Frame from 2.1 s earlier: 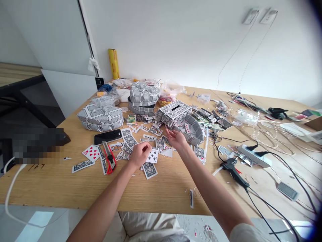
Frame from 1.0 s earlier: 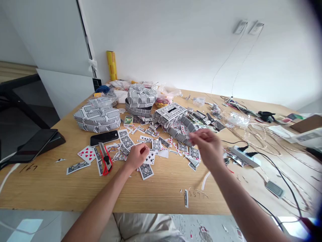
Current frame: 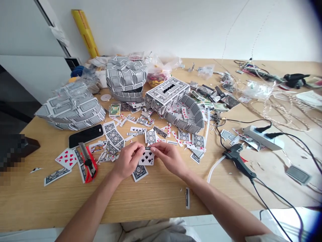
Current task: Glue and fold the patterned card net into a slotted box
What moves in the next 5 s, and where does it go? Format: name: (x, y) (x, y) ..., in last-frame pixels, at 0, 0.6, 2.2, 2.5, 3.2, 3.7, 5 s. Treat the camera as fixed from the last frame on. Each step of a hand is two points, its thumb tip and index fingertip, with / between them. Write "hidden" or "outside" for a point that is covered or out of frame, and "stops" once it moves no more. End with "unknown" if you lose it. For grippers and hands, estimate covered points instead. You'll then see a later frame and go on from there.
black-and-white patterned-back playing card: (139, 173) (139, 173) (139, 173) (139, 173) (139, 173) (139, 173) (145, 162)
black spades playing card: (147, 158) (147, 158) (147, 158) (147, 158) (147, 158) (147, 158) (155, 139)
left hand: (144, 148)/(143, 153) (147, 149)/(145, 154) (143, 147)/(142, 152) (143, 147)/(142, 152) (146, 148)/(145, 155) (147, 150)/(147, 152) (150, 165)/(141, 152)

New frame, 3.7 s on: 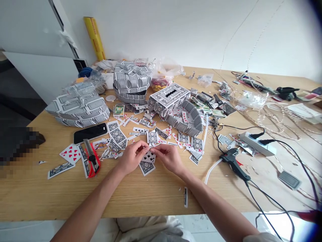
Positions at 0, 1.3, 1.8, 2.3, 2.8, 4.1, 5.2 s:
black-and-white patterned-back playing card: (147, 166) (147, 160) (145, 150) (145, 155) (150, 147) (152, 152) (152, 155)
black spades playing card: (150, 157) (157, 139) (154, 144) (148, 154) (149, 149) (151, 153) (151, 155)
left hand: (149, 148)/(149, 151) (150, 163)/(143, 151) (145, 145)/(141, 142) (145, 145)/(143, 146) (145, 142)/(143, 141) (150, 152)/(149, 153) (150, 151)/(148, 153)
right hand: (150, 149)/(151, 154) (163, 138)/(163, 135) (158, 143)/(157, 142) (149, 154)/(149, 152) (153, 148)/(155, 149) (151, 153)/(151, 150) (153, 149)/(154, 147)

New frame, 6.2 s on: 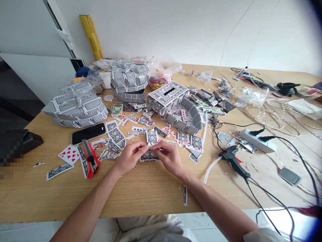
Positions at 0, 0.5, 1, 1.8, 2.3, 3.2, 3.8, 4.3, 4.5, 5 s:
black-and-white patterned-back playing card: (149, 155) (147, 153) (149, 155) (150, 155) (146, 146) (148, 142) (151, 145) (148, 148) (148, 149) (149, 152)
black spades playing card: (149, 155) (147, 153) (149, 155) (150, 155) (146, 147) (148, 143) (151, 143) (148, 146) (148, 147) (150, 149)
left hand: (149, 147)/(149, 152) (147, 147)/(147, 150) (149, 149)/(148, 153) (148, 148)/(147, 153) (145, 147)/(146, 149) (148, 149)/(147, 147) (149, 150)/(149, 149) (145, 144)/(143, 147) (146, 144)/(143, 150) (147, 146)/(144, 151)
right hand: (153, 149)/(150, 150) (151, 150)/(148, 146) (150, 148)/(150, 152) (151, 149)/(150, 149) (150, 151)/(148, 146) (151, 149)/(152, 149) (154, 145)/(154, 132) (151, 148)/(152, 136) (151, 148)/(152, 137) (152, 147)/(151, 141)

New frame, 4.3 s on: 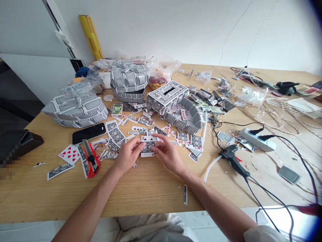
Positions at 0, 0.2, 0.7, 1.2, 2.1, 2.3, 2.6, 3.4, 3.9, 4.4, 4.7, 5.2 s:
black-and-white patterned-back playing card: (148, 148) (148, 149) (149, 151) (149, 152) (149, 152) (149, 152) (149, 152) (149, 153) (149, 155) (150, 156) (149, 154) (149, 153)
black spades playing card: (148, 146) (148, 147) (150, 148) (150, 149) (150, 149) (150, 149) (150, 149) (149, 151) (149, 157) (150, 158) (149, 156) (149, 155)
left hand: (145, 143)/(143, 147) (146, 144)/(144, 149) (147, 145)/(144, 151) (147, 146)/(144, 152) (148, 146)/(145, 153) (148, 146)/(145, 153) (148, 146)/(144, 153) (147, 148)/(147, 144) (147, 148)/(149, 146) (147, 149)/(149, 150) (148, 146)/(144, 144) (149, 147)/(148, 146)
right hand: (151, 148)/(152, 136) (151, 147)/(152, 136) (152, 147)/(151, 140) (152, 147)/(151, 141) (152, 148)/(151, 141) (152, 148)/(151, 141) (152, 148)/(150, 141) (152, 148)/(151, 143) (151, 149)/(151, 148) stops

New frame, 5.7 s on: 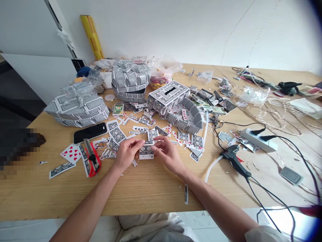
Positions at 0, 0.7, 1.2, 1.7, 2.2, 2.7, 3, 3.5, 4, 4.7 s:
black-and-white patterned-back playing card: (146, 151) (151, 144) (149, 142) (150, 142) (151, 144) (151, 149) (151, 149) (151, 149) (149, 150) (152, 152)
black spades playing card: (146, 153) (151, 147) (149, 143) (150, 143) (151, 145) (151, 150) (151, 150) (152, 150) (150, 150) (155, 150)
left hand: (145, 141)/(144, 148) (150, 154)/(149, 147) (149, 149)/(147, 148) (150, 147)/(142, 145) (151, 149)/(149, 143) (151, 153)/(146, 154) (150, 152)/(149, 152) (154, 154)/(151, 151) (152, 154)/(150, 145) (154, 156)/(157, 143)
right hand: (152, 148)/(154, 141) (156, 143)/(154, 144) (155, 150)/(153, 146) (152, 148)/(160, 145) (150, 150)/(151, 149) (151, 148)/(152, 144) (155, 142)/(153, 145) (154, 145)/(155, 145) (152, 147)/(154, 148) (149, 154)/(151, 152)

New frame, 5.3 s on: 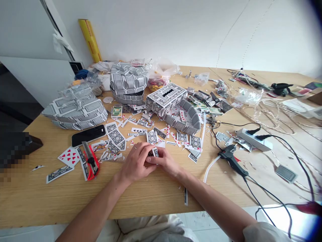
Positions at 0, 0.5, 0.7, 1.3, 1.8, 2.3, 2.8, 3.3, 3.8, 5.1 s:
black-and-white patterned-back playing card: (152, 153) (152, 153) (151, 153) (151, 152) (151, 152) (149, 149) (149, 151) (149, 151) (147, 150) (155, 147)
left hand: (154, 160)/(157, 147) (156, 159)/(155, 145) (156, 158)/(154, 143) (155, 158)/(154, 143) (154, 159)/(153, 143) (151, 156)/(149, 140) (153, 156)/(153, 141) (152, 156)/(154, 141) (150, 153)/(150, 144) (147, 150)/(153, 145)
right hand: (147, 159)/(148, 157) (152, 156)/(149, 153) (153, 153)/(150, 152) (154, 154)/(152, 151) (157, 152)/(156, 152) (155, 150)/(156, 149) (159, 142)/(152, 144) (156, 143)/(152, 147) (154, 144)/(150, 147) (157, 144)/(156, 149)

